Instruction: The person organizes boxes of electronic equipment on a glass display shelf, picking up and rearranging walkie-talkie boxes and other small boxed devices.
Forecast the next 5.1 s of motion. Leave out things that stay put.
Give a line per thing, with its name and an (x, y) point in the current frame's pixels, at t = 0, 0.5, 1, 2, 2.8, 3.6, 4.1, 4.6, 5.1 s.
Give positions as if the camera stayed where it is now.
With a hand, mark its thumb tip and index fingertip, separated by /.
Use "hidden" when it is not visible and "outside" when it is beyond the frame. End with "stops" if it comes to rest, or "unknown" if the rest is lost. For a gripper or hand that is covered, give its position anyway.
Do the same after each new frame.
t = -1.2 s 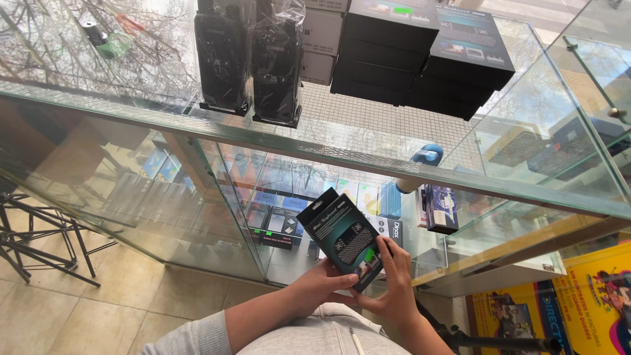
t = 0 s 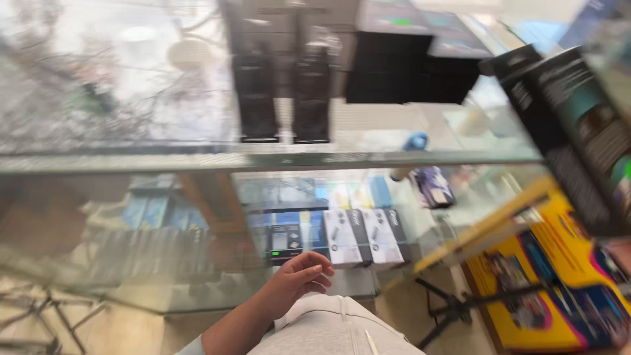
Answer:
black and teal product box with green sticker: hidden hidden (474, 22) (481, 34) stops
left hand: (320, 269)/(327, 267) (290, 281)/(295, 277) (284, 293)/(289, 288) (267, 291)/(274, 286) (288, 314)/(294, 308) (355, 325)/(358, 320) outside/(292, 353) outside/(158, 334) outside/(184, 328)

